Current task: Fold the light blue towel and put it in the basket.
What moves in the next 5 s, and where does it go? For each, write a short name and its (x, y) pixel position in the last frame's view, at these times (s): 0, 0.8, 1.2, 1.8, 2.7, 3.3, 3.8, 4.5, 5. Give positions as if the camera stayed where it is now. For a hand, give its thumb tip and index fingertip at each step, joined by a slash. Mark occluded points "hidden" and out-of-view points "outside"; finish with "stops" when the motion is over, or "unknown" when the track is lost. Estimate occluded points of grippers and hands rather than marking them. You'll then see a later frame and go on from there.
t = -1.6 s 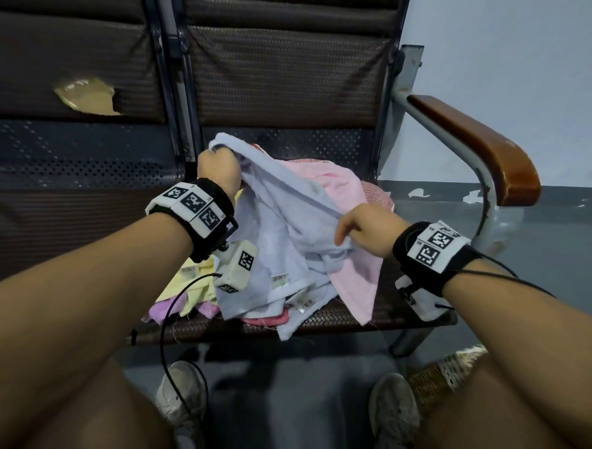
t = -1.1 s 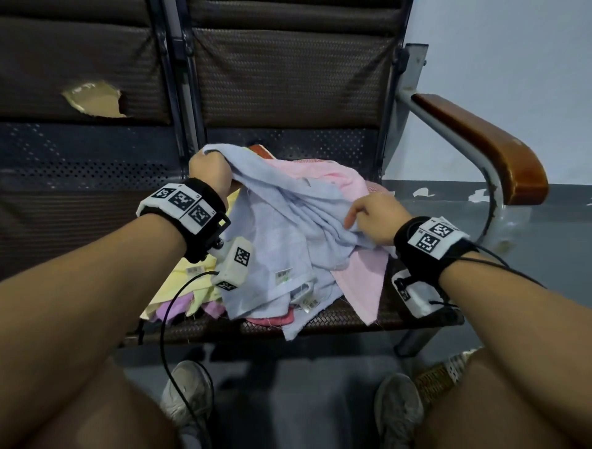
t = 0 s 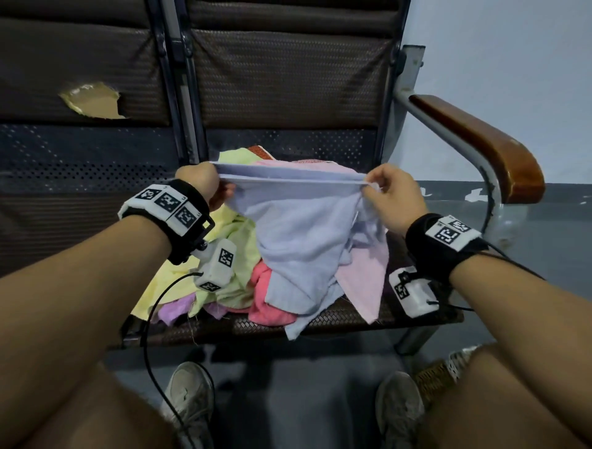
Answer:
light blue towel: (301, 227) (312, 235) (324, 206) (366, 125) (394, 145) (374, 175) (375, 38) (332, 212) (327, 210)
left hand: (211, 174)/(221, 173) (223, 174)/(229, 178) (220, 125)/(229, 125) (219, 33)/(227, 51) (390, 9)/(390, 49) (323, 59)/(310, 78) (308, 8)/(311, 9) (293, 181)/(298, 181) (304, 248)/(311, 217)
right hand: (365, 185)/(365, 186) (379, 221)/(372, 218) (405, 149)/(414, 170) (465, 42)/(486, 62) (374, 27)/(355, 56) (390, 91)/(398, 97) (401, 23)/(388, 39) (359, 197)/(351, 194) (335, 240)/(337, 230)

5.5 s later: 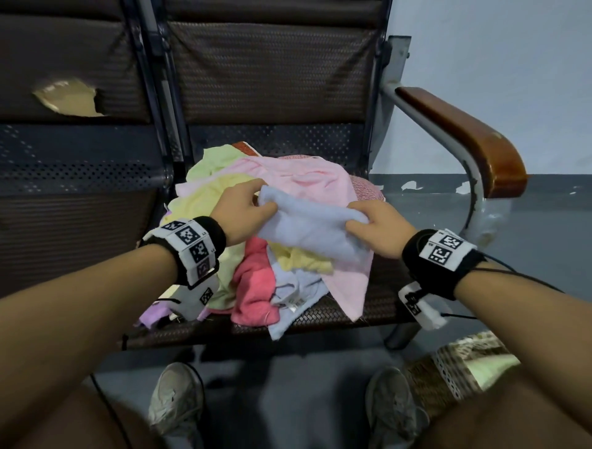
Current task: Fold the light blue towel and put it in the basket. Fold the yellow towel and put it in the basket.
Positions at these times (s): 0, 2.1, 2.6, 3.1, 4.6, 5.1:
light blue towel: (313, 225) (544, 427) (539, 437) outside hidden hidden
yellow towel: (204, 204) (204, 204) (204, 204) (204, 204) (311, 203) (324, 227)
left hand: (271, 205)/(266, 207) (524, 412)/(509, 409) (546, 398)/(547, 403) (487, 262)/(493, 267) (306, 201)/(305, 204) (291, 210)/(299, 190)
right hand: (348, 224)/(354, 233) (552, 422)/(550, 425) (549, 411)/(551, 422) (474, 271)/(463, 281) (318, 207)/(316, 209) (324, 208)/(322, 189)

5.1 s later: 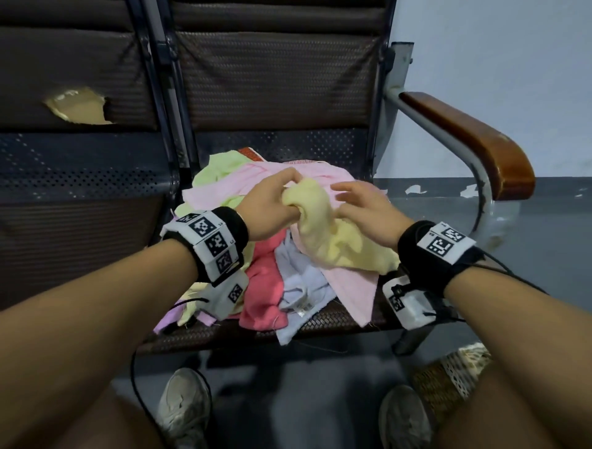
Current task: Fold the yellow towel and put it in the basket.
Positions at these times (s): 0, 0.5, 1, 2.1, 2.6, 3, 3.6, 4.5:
yellow towel: (328, 231) (318, 231) (309, 227) (320, 220) (321, 203) (310, 202) (312, 197) (295, 198)
left hand: (299, 214)/(306, 194) (285, 183)/(268, 209) (286, 189)/(283, 185) (309, 189)/(308, 191) (290, 161)/(296, 171) (295, 150)/(308, 154) (262, 161)/(268, 148) (276, 146)/(291, 138)
right hand: (331, 212)/(329, 193) (338, 207)/(336, 184) (342, 182)/(329, 185) (334, 224)/(334, 228) (359, 182)/(363, 201) (327, 231)/(316, 232) (343, 195)/(332, 195) (306, 202)/(314, 220)

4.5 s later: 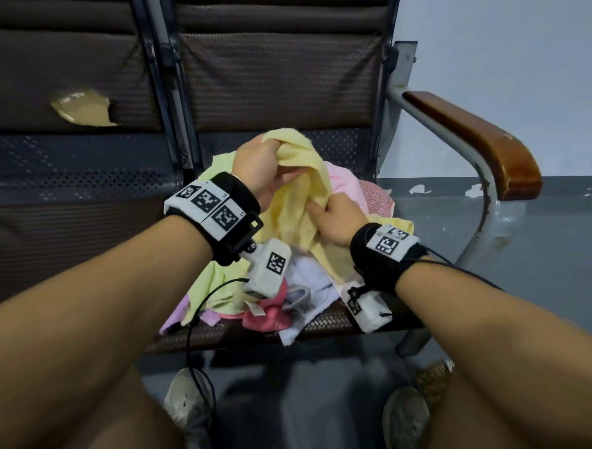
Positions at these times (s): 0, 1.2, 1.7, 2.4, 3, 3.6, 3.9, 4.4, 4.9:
yellow towel: (298, 199) (304, 226) (308, 219) (328, 179) (327, 157) (345, 192) (360, 208) (354, 47) (325, 235)
left hand: (278, 147)/(293, 139) (211, 176)/(226, 178) (210, 180)/(224, 171) (224, 109)/(221, 129) outside/(197, 39) (322, 98)/(339, 88) (340, 90)/(343, 98) outside (288, 257)/(286, 253)
right hand: (309, 203)/(316, 221) (336, 264)/(364, 269) (380, 223)/(363, 219) (422, 126)/(411, 144) (424, 34)/(422, 83) (380, 116)/(360, 119) (367, 104)/(360, 108) outside (359, 261)/(365, 267)

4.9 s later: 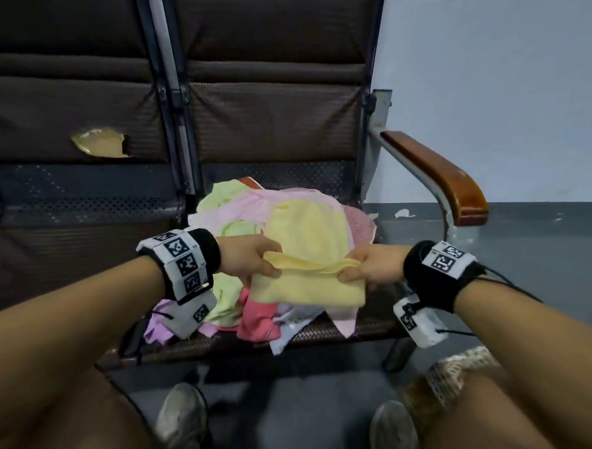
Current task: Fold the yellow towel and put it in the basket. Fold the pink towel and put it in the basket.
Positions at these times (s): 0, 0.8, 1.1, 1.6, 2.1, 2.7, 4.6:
yellow towel: (310, 255) (304, 254) (303, 249) (309, 258) (310, 272) (322, 266) outside
left hand: (278, 274)/(276, 270) (283, 230)/(278, 225) (271, 276)/(281, 252) (278, 232)/(273, 242) (293, 236)/(271, 271) (316, 232)/(320, 217) outside
right hand: (339, 278)/(344, 283) (325, 241)/(325, 244) (319, 297)/(314, 258) (332, 247)/(339, 260) (325, 265)/(331, 269) (320, 237)/(320, 231) outside

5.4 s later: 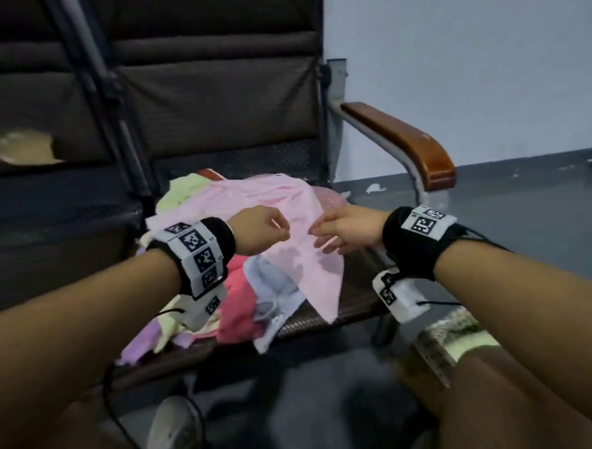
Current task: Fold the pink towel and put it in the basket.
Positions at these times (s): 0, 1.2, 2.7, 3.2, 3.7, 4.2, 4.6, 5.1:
pink towel: (291, 222) (272, 202) (269, 218) (271, 232) (268, 224) (261, 222) (250, 235) (247, 228)
left hand: (288, 236)/(287, 233) (270, 251)/(258, 198) (248, 208)/(244, 216) (233, 190)/(242, 182) (256, 177)/(252, 174) (201, 174)/(211, 169) (184, 194)/(195, 180) (172, 204)/(181, 190)
right hand: (312, 231)/(309, 236) (305, 186)/(314, 190) (285, 218)/(295, 219) (276, 224)/(248, 221) (252, 211)/(257, 227) (264, 173)/(280, 187) (293, 233)/(309, 242) (300, 228)/(313, 238)

